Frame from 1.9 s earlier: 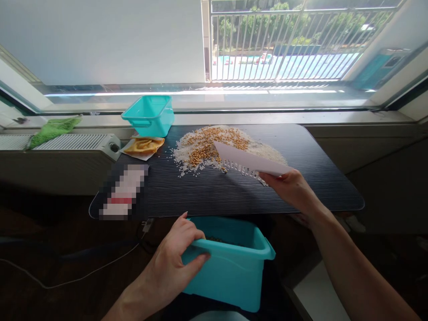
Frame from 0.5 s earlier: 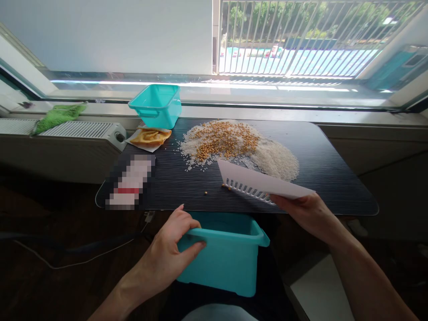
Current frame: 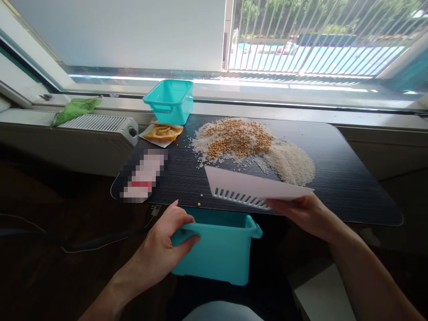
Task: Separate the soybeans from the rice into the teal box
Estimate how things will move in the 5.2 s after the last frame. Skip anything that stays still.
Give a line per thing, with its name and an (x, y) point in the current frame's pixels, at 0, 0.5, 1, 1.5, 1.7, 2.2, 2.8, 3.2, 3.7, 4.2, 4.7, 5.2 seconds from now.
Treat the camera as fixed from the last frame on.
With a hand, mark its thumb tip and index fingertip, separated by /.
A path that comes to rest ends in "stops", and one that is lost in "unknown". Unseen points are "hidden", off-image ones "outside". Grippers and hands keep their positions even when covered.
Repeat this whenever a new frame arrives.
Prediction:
white slotted card: (251, 190) (192, 176) (199, 174) (184, 181) (187, 174) (258, 159) (268, 151) (267, 158) (281, 170) (275, 168) (277, 202) (276, 176)
teal plastic box: (213, 243) (178, 235) (178, 232) (156, 230) (154, 230) (192, 242) (236, 255) (236, 255) (238, 256) (244, 256) stops
left hand: (195, 232)/(193, 228) (163, 230)/(161, 225) (162, 227)/(161, 226) (142, 226)/(139, 224) (141, 226)/(139, 224) (167, 239)/(169, 237) (213, 239)/(215, 240) (214, 238)/(216, 239) (215, 238)/(219, 237) (222, 237)/(223, 235) (222, 234)/(223, 229) (221, 236)/(222, 235)
right hand: (265, 202)/(259, 201) (205, 183)/(205, 187) (212, 186)/(209, 189) (196, 190)/(197, 197) (195, 185)/(198, 191) (264, 176)/(266, 180) (278, 164)/(274, 165) (278, 171)/(272, 171) (292, 184)/(286, 181) (287, 180)/(284, 182) (298, 214)/(293, 219) (288, 189)/(290, 195)

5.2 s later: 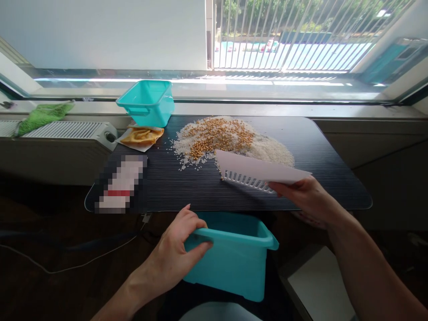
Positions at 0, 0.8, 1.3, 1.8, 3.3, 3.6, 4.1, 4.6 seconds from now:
white slotted card: (257, 172) (212, 182) (259, 161) (252, 161) (260, 156) (259, 159) (253, 156) (247, 158)
teal plastic box: (227, 253) (205, 247) (212, 251) (218, 248) (221, 246) (218, 239) stops
left hand: (205, 237)/(206, 236) (181, 240)/(182, 236) (187, 243)/(190, 243) (195, 242)/(197, 242) (198, 249)/(203, 250) (199, 244)/(203, 244) stops
right hand: (267, 184)/(271, 189) (228, 190)/(224, 189) (266, 175)/(274, 184) (260, 176)/(266, 184) (267, 171)/(269, 178) (266, 173)/(268, 180) (260, 169)/(262, 177) (257, 171)/(259, 178)

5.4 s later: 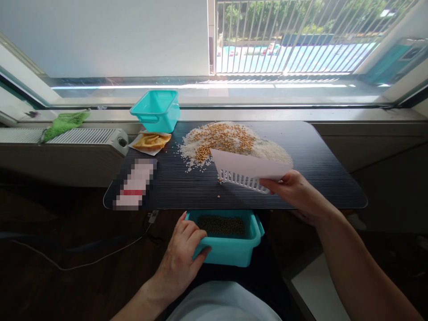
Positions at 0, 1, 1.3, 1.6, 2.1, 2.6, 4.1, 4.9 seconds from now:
white slotted card: (247, 170) (240, 184) (229, 180) (256, 166) (242, 162) (236, 170) (241, 171) (242, 157)
left hand: (205, 241)/(208, 238) (201, 240)/(203, 237) (202, 242)/(205, 239) (203, 240)/(207, 238) (204, 244)/(210, 245) (201, 245)/(208, 244) (201, 245)/(209, 247) (204, 254)/(214, 257)
right hand: (259, 180)/(260, 185) (254, 198)/(247, 195) (243, 193)/(235, 186) (263, 181)/(264, 188) (252, 174)/(249, 174) (249, 181)/(245, 180) (247, 187)/(244, 186) (252, 170)/(250, 174)

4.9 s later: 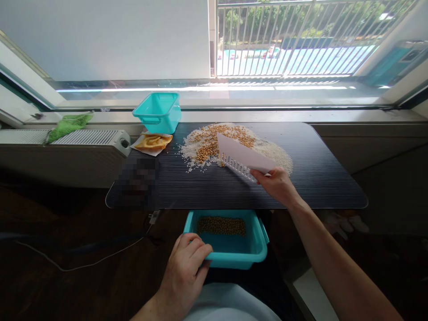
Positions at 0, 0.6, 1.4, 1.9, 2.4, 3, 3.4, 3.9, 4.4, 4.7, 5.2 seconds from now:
white slotted card: (242, 158) (209, 184) (210, 195) (212, 195) (211, 196) (250, 166) (243, 162) (242, 163) (244, 162) (236, 164) (212, 189)
teal plastic box: (225, 238) (222, 237) (218, 240) (218, 240) (218, 240) (219, 237) (219, 237) (219, 238) (219, 237) (218, 237) (206, 239)
left hand: (205, 254)/(214, 256) (203, 249)/(210, 250) (168, 201)/(170, 194) (152, 183)/(147, 179) (203, 275)/(203, 257) (197, 252)/(190, 259) (198, 251)/(192, 258) (197, 251)/(192, 259) (197, 251)/(192, 259) (195, 251)/(190, 260) (183, 254)/(177, 266)
right hand: (252, 170)/(250, 174) (233, 188)/(220, 184) (232, 197)/(221, 191) (233, 197)/(222, 192) (232, 197)/(221, 192) (259, 175)/(257, 173) (255, 171)/(253, 170) (253, 171)/(252, 174) (254, 172)/(253, 174) (247, 174)/(246, 175) (228, 193)/(224, 195)

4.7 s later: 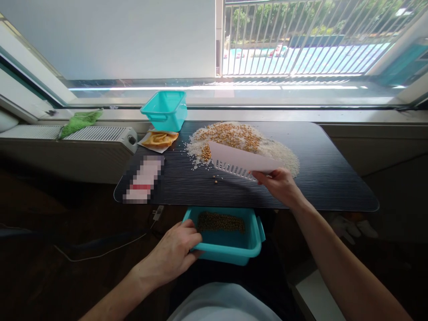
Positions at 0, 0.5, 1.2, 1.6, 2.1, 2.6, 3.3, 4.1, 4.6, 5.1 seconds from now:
white slotted card: (241, 162) (217, 187) (252, 150) (246, 154) (245, 161) (255, 167) (247, 170) (236, 172) (228, 194) (249, 158)
teal plastic box: (222, 235) (210, 236) (229, 240) (227, 238) (229, 238) (232, 238) (230, 239) (224, 237) stops
left hand: (198, 248)/(193, 256) (187, 250)/(181, 261) (204, 251)/(198, 260) (203, 248)/(197, 257) (204, 248)/(197, 256) (207, 250)/(201, 257) (205, 250)/(200, 257) (201, 249)/(195, 255) stops
right hand: (252, 173)/(251, 174) (233, 191)/(229, 193) (262, 160)/(260, 164) (255, 164)/(254, 167) (257, 171)/(252, 167) (267, 178)/(264, 175) (259, 180)/(253, 176) (249, 180)/(245, 177) (245, 197)/(243, 199) (262, 169)/(259, 172)

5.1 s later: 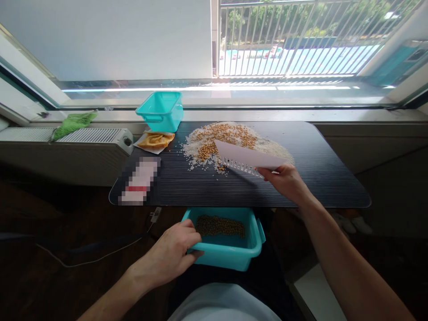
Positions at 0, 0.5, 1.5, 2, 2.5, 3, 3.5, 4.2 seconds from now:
white slotted card: (245, 158) (242, 164) (244, 174) (232, 192) (218, 186) (260, 164) (263, 155) (244, 158)
right hand: (258, 168)/(256, 171) (255, 173)/(254, 177) (258, 182)/(255, 183) (246, 194)/(241, 194) (233, 200)/(227, 199) (264, 179)/(262, 184) (268, 170)/(266, 178) (254, 170)/(251, 170)

